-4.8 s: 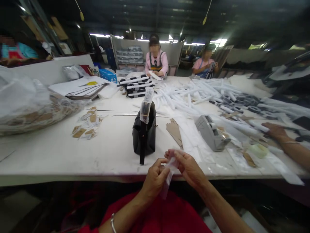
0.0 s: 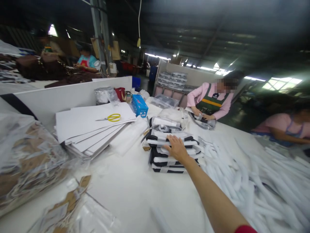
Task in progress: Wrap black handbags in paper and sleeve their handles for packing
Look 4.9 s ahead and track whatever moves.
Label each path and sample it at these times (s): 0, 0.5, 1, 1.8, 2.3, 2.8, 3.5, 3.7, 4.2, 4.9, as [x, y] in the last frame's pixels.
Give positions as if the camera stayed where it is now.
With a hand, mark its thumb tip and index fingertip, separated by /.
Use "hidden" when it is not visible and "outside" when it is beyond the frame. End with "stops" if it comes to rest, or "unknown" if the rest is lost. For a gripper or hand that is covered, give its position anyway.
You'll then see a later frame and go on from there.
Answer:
right hand: [166, 144]/[168, 135] [219, 223]/[213, 199] unknown

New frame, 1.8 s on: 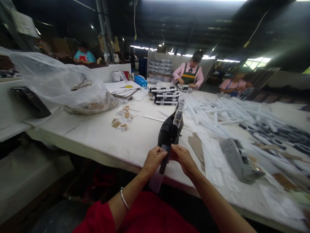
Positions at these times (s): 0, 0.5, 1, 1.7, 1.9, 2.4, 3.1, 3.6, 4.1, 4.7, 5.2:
clear plastic sleeve: [158, 175] [167, 153] [163, 158] [168, 150] [168, 150] [169, 159] [168, 144] [168, 148] stops
crinkled clear plastic sleeve: [179, 113] [179, 114] [172, 112] [176, 113] [177, 113] [176, 113] [173, 113] [173, 111] [173, 112] [179, 114] [183, 116]
left hand: [168, 151]/[164, 154] [168, 140]/[167, 145] [167, 142]/[163, 146] [165, 155]/[171, 146] [167, 159]/[173, 148] [165, 144]/[168, 151] [172, 145]/[167, 150] [173, 145]/[167, 149] [174, 145]/[169, 149] [170, 147]/[167, 154] [168, 144]/[170, 153]
right hand: [171, 144]/[169, 149] [175, 147]/[170, 150] [168, 139]/[168, 146] [168, 141]/[171, 148] [170, 140]/[171, 147] [170, 140]/[171, 147] [216, 141]/[211, 143] unknown

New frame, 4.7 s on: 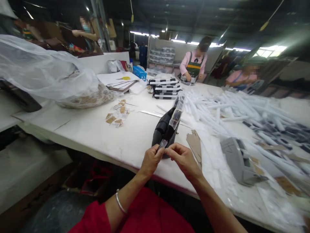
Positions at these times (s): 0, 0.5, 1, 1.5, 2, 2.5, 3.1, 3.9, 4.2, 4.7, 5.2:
clear plastic sleeve: [161, 149] [161, 150] [159, 166] [157, 166] [164, 149] [158, 163] [160, 156] stops
crinkled clear plastic sleeve: [177, 111] [180, 113] [180, 113] [179, 113] [181, 112] [182, 115] [177, 114] [173, 111] [170, 114] [175, 118] [180, 115]
left hand: [165, 148]/[161, 156] [162, 145]/[165, 155] [165, 148]/[167, 158] [166, 154]/[165, 158] [162, 154]/[163, 159] [165, 153]/[166, 160] [159, 143]/[157, 146] [162, 127]/[164, 129] [160, 135]/[163, 135] [166, 135]/[168, 135] [155, 140]/[157, 131]
right hand: [165, 148]/[169, 155] [165, 149]/[167, 152] [165, 149]/[169, 153] [170, 147]/[160, 149] [164, 150]/[167, 155] [161, 148]/[167, 156] [184, 136]/[182, 136] [176, 130]/[172, 134] [172, 134]/[172, 141] [176, 134]/[173, 134] [168, 135]/[168, 134]

